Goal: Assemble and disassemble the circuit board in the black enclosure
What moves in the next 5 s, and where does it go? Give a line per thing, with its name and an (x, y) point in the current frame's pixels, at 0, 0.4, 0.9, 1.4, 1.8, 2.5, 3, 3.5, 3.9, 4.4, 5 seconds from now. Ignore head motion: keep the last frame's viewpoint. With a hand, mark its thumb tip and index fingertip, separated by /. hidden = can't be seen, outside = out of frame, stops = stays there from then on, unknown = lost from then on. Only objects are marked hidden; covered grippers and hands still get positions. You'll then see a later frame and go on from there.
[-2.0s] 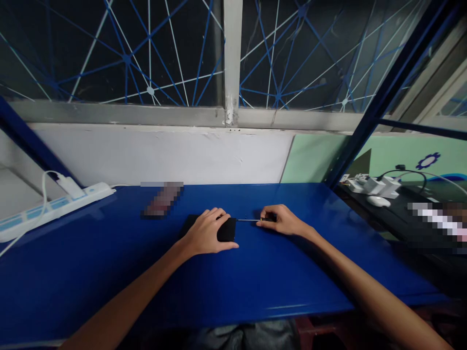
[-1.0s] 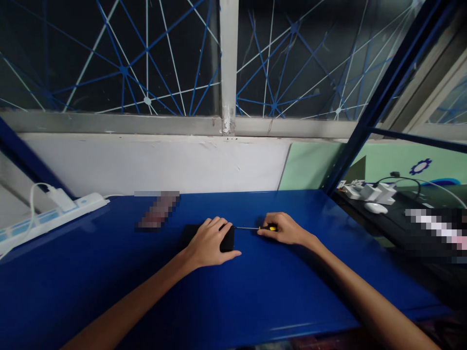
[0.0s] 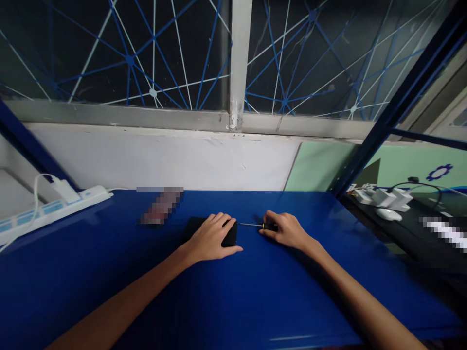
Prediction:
black and yellow screwdriver: (262, 227) (259, 225) (259, 227) (260, 226) (261, 226) (261, 226) (262, 224) (266, 223) (264, 225) (271, 218) (261, 238)
left hand: (242, 250)/(238, 223) (240, 251)/(235, 224) (239, 251)/(236, 224) (240, 251)/(236, 223) (238, 250)/(239, 234) (238, 251)/(240, 234) (238, 249)/(242, 232) (239, 249)/(244, 230) (239, 249)/(245, 231) (239, 249)/(247, 226) (238, 251)/(241, 223)
right hand: (261, 230)/(265, 225) (259, 230)/(266, 228) (258, 230)/(265, 230) (258, 229)/(263, 229) (258, 232)/(265, 228) (261, 231)/(264, 226) (262, 230)/(266, 225) (266, 229)/(270, 225) (265, 231)/(269, 227) (271, 223)/(276, 221) (259, 241)/(277, 245)

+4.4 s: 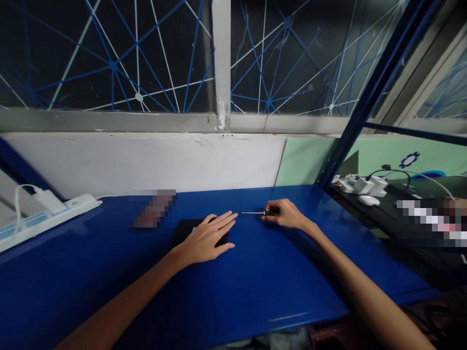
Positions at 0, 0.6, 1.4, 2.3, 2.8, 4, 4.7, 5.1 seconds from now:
black and yellow screwdriver: (263, 213) (254, 232) stops
left hand: (233, 245)/(241, 222) (232, 246)/(235, 220) (232, 246)/(234, 220) (231, 243)/(233, 219) (231, 243)/(232, 219) (231, 243)/(233, 219) (225, 240)/(230, 216) (224, 239)/(233, 230)
right hand: (263, 218)/(268, 216) (253, 235)/(270, 238) (252, 237)/(269, 238) (250, 231)/(259, 238) (250, 237)/(260, 238) (252, 242)/(258, 234) (252, 240)/(257, 232) (252, 236)/(259, 232)

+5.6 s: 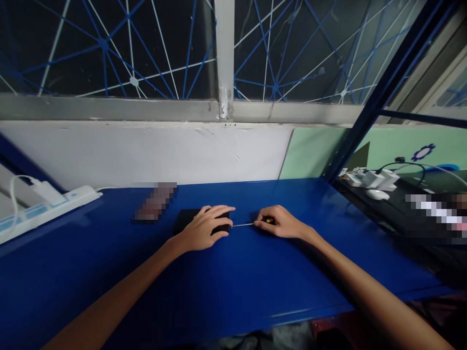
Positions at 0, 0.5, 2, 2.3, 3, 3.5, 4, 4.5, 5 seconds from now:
black and yellow screwdriver: (255, 224) (255, 225) (257, 226) (260, 222) (273, 206) (274, 207) (271, 205) (265, 209) (265, 209)
black enclosure cover: (203, 221) (203, 220) (202, 221) (202, 219) (203, 221) (218, 221) (223, 217) (219, 215) (219, 217)
left hand: (227, 232)/(232, 230) (226, 231)/(232, 229) (232, 233)/(234, 228) (234, 224)/(232, 227) (220, 233)/(229, 209) (240, 233)/(240, 211) (241, 227)/(244, 208) (216, 225)/(220, 211) (222, 233)/(218, 216)
right hand: (256, 224)/(262, 228) (255, 233)/(257, 226) (256, 231)/(263, 223) (258, 229)/(265, 222) (269, 211)/(275, 209) (269, 212)/(273, 209) (270, 209)/(267, 201) (249, 212)/(253, 197) (234, 230)/(232, 213)

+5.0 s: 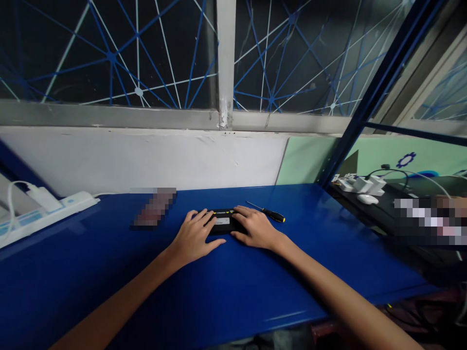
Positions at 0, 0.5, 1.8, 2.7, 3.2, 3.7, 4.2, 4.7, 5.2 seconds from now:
black and yellow screwdriver: (266, 212) (266, 212) (266, 212) (266, 210) (264, 192) (242, 205) (239, 213) (240, 213) (244, 212)
green circuit board on metal base: hidden hidden (221, 232) (222, 247) stops
left hand: (223, 237)/(218, 221) (221, 241)/(217, 218) (206, 226)/(208, 219) (207, 231)/(205, 237) (206, 230)/(204, 233) (221, 224)/(225, 222) (240, 225)/(243, 225) (241, 225)/(244, 227) (240, 225)/(244, 231)
right hand: (234, 234)/(232, 218) (230, 243)/(233, 216) (233, 224)/(235, 218) (263, 212)/(266, 203) (265, 196)/(269, 194) (238, 192)/(245, 194) (235, 206)/(246, 206) (234, 206)/(243, 206) (232, 206)/(248, 206)

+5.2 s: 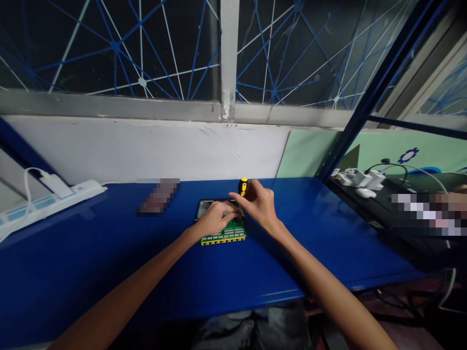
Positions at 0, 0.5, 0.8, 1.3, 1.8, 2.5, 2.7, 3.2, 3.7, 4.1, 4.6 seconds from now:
right hand: (231, 195)/(247, 196) (231, 198)/(241, 202) (231, 199)/(242, 203) (231, 199)/(236, 194) stops

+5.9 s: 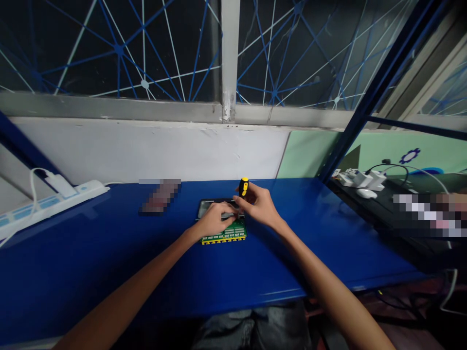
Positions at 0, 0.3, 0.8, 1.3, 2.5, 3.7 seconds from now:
black and yellow screwdriver: (242, 195) (240, 197) (243, 193) (271, 173) (225, 206) (225, 208)
left hand: (237, 217)/(242, 218) (241, 216)/(241, 217) (237, 219)/(242, 216) (249, 212)/(254, 210) (224, 229)/(228, 228) (224, 228)/(228, 230)
right hand: (236, 198)/(236, 194) (235, 203)/(234, 195) (237, 196)/(238, 192) (265, 173)/(267, 173) (217, 210)/(230, 215) (217, 212)/(231, 217)

